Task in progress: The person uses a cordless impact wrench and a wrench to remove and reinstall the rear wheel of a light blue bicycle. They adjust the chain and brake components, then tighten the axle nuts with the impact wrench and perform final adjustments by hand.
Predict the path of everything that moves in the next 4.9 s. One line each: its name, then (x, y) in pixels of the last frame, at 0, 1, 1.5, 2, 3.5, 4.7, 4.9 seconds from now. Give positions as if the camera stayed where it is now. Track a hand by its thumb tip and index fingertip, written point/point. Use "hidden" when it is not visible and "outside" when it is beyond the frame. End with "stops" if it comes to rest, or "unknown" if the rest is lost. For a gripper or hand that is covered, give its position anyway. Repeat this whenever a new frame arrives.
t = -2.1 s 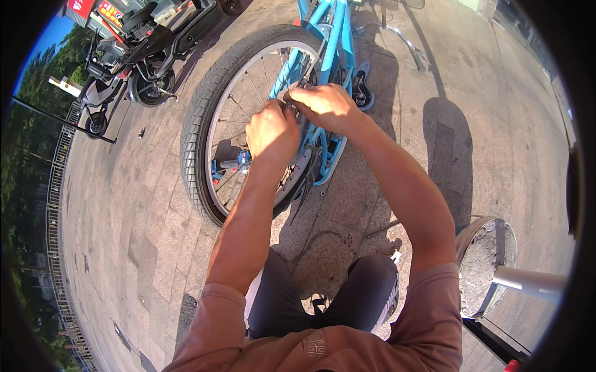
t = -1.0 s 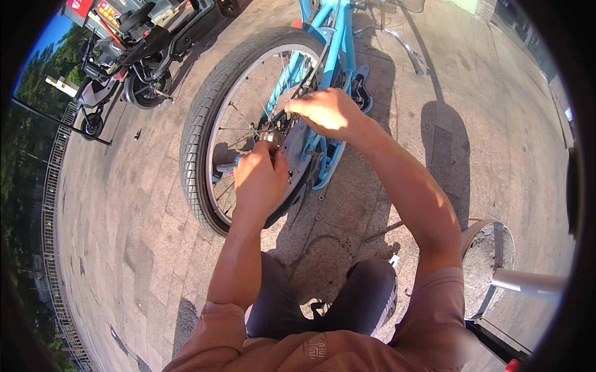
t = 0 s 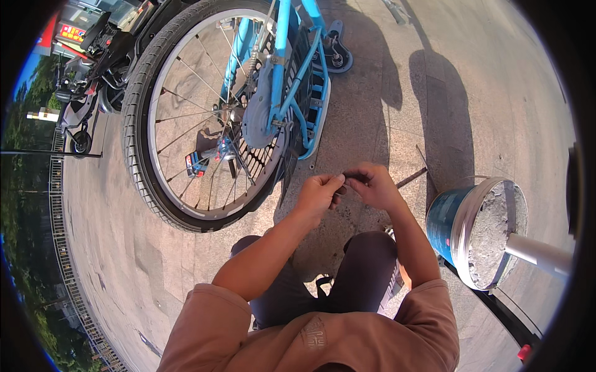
light blue bicycle: (265, 70) (258, 71) (264, 73) (269, 70) (291, 78) (274, 58) (277, 16)
left hand: (342, 178)/(344, 184) (302, 195)/(299, 182) (176, 190)/(158, 183) (176, 190)/(158, 181) (192, 204)/(174, 187) (205, 216)/(182, 187) (202, 276)/(186, 251)
right hand: (348, 183)/(344, 174) (291, 106)/(292, 100) (278, 136)/(288, 110) (287, 126)/(290, 102) (293, 76)/(293, 79) (331, 147)/(341, 141) (340, 290)/(353, 278)

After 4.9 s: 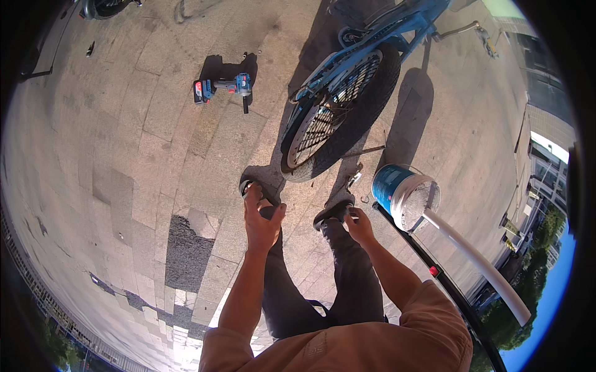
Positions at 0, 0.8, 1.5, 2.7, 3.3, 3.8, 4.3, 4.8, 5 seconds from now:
light blue bicycle: (372, 51) (372, 51) (372, 51) (379, 51) (399, 29) stops
left hand: (280, 210)/(255, 190) (106, 258)/(107, 259) (29, 165)/(29, 166) (71, 294)/(74, 294) (96, 308)/(101, 311) unknown
right hand: (346, 215)/(350, 209) (129, 121)/(145, 108) (218, 212)/(223, 204) (369, 115)/(373, 105) (383, 211)/(382, 208) (99, 100)/(104, 103) unknown

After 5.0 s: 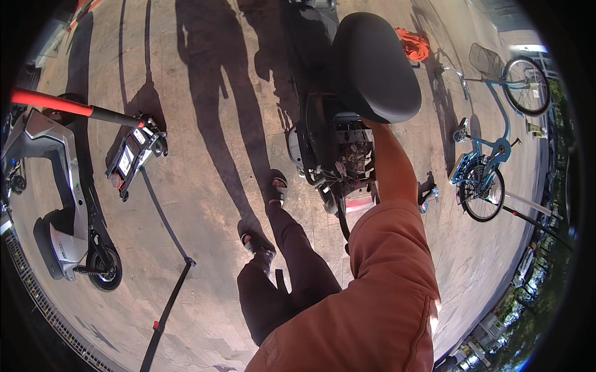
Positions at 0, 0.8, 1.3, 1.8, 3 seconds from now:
light blue bicycle: (492, 144) (492, 144) (492, 144) (492, 144) (483, 165)
red-handled screwdriver: hidden (427, 306) (434, 309) (470, 276) (491, 185)
left hand: (250, 350)/(253, 350) (236, 271)/(232, 266) (399, 259)/(392, 257) (471, 217)/(467, 215) (486, 183)/(484, 182)
right hand: (362, 106)/(363, 99) (417, 318)/(417, 315) (436, 313)/(434, 311) (474, 282)/(471, 282) (495, 184)/(492, 182)

